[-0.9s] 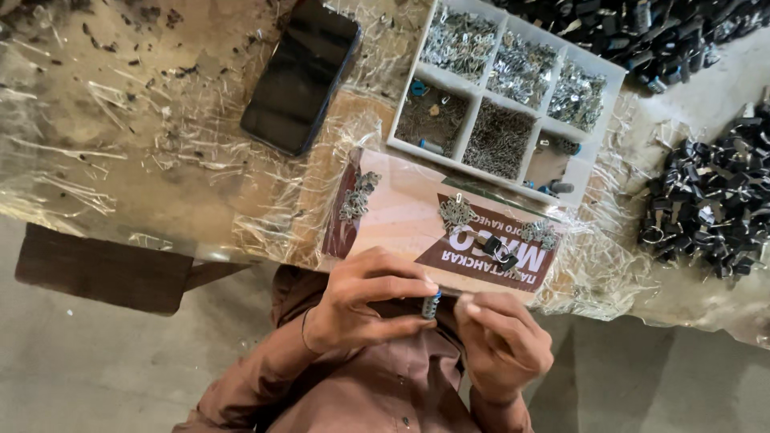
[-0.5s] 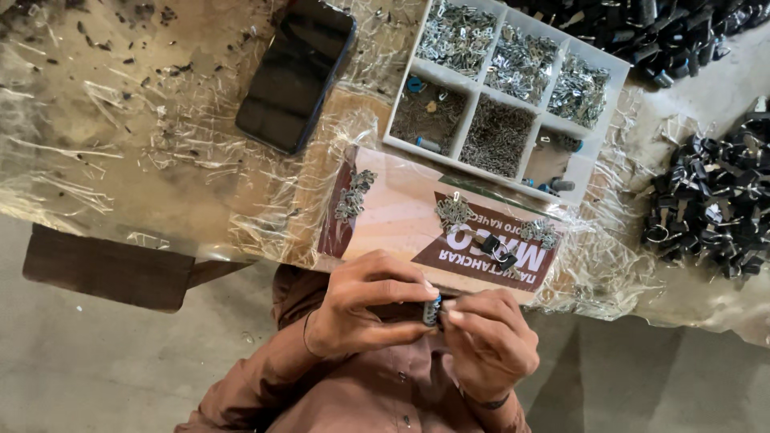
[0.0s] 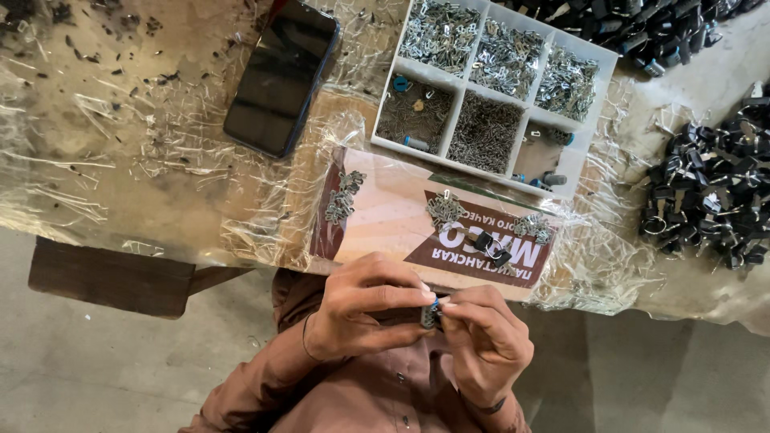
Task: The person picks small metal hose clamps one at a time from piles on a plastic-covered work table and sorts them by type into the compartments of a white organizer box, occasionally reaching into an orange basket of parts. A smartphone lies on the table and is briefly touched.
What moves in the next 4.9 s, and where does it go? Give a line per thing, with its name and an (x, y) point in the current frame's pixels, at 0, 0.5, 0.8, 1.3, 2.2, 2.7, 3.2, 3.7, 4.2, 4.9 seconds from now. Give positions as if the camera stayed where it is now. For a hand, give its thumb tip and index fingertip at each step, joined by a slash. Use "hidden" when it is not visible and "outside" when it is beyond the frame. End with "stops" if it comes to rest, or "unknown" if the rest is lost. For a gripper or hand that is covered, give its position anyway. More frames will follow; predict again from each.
small metal cylinder with blue cap: (431, 314) (441, 317) (441, 321) (449, 315) (463, 324) (458, 319) (440, 311) (434, 304) (447, 314) (445, 319)
left hand: (422, 330)/(428, 297) (434, 327)/(445, 305) (438, 342)/(444, 308) (448, 334)/(454, 301) (449, 339)/(465, 306) (448, 328)/(463, 302) (434, 332)/(441, 296) (429, 324)/(436, 285) (436, 334)/(447, 296) (437, 335)/(445, 305)
right hand: (445, 310)/(448, 304) (450, 320)/(453, 301) (502, 284)/(513, 277) (503, 300)/(535, 271) (477, 323)/(486, 318) (476, 317)/(476, 318) (442, 280)/(458, 258) (440, 306)/(449, 293) (472, 310)/(482, 306) (456, 329)/(458, 310)

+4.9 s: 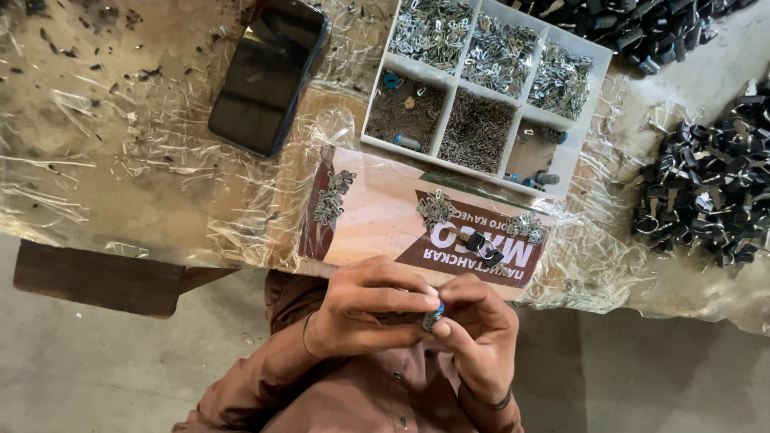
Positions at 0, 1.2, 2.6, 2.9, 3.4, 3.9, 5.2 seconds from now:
small metal cylinder with blue cap: (433, 316) (414, 298) (302, 255) (359, 268) (396, 291) (402, 294) (405, 298)
left hand: (424, 333)/(432, 302) (411, 316)/(410, 279) (317, 271)/(285, 244) (368, 283)/(349, 252) (402, 308)/(390, 277) (403, 311)/(395, 277) (404, 314)/(398, 282)
right hand: (444, 326)/(447, 307) (441, 310)/(440, 297) (349, 273)/(368, 226) (413, 286)/(417, 284) (421, 293)/(428, 289) (426, 315)/(430, 308) (422, 311)/(421, 303)

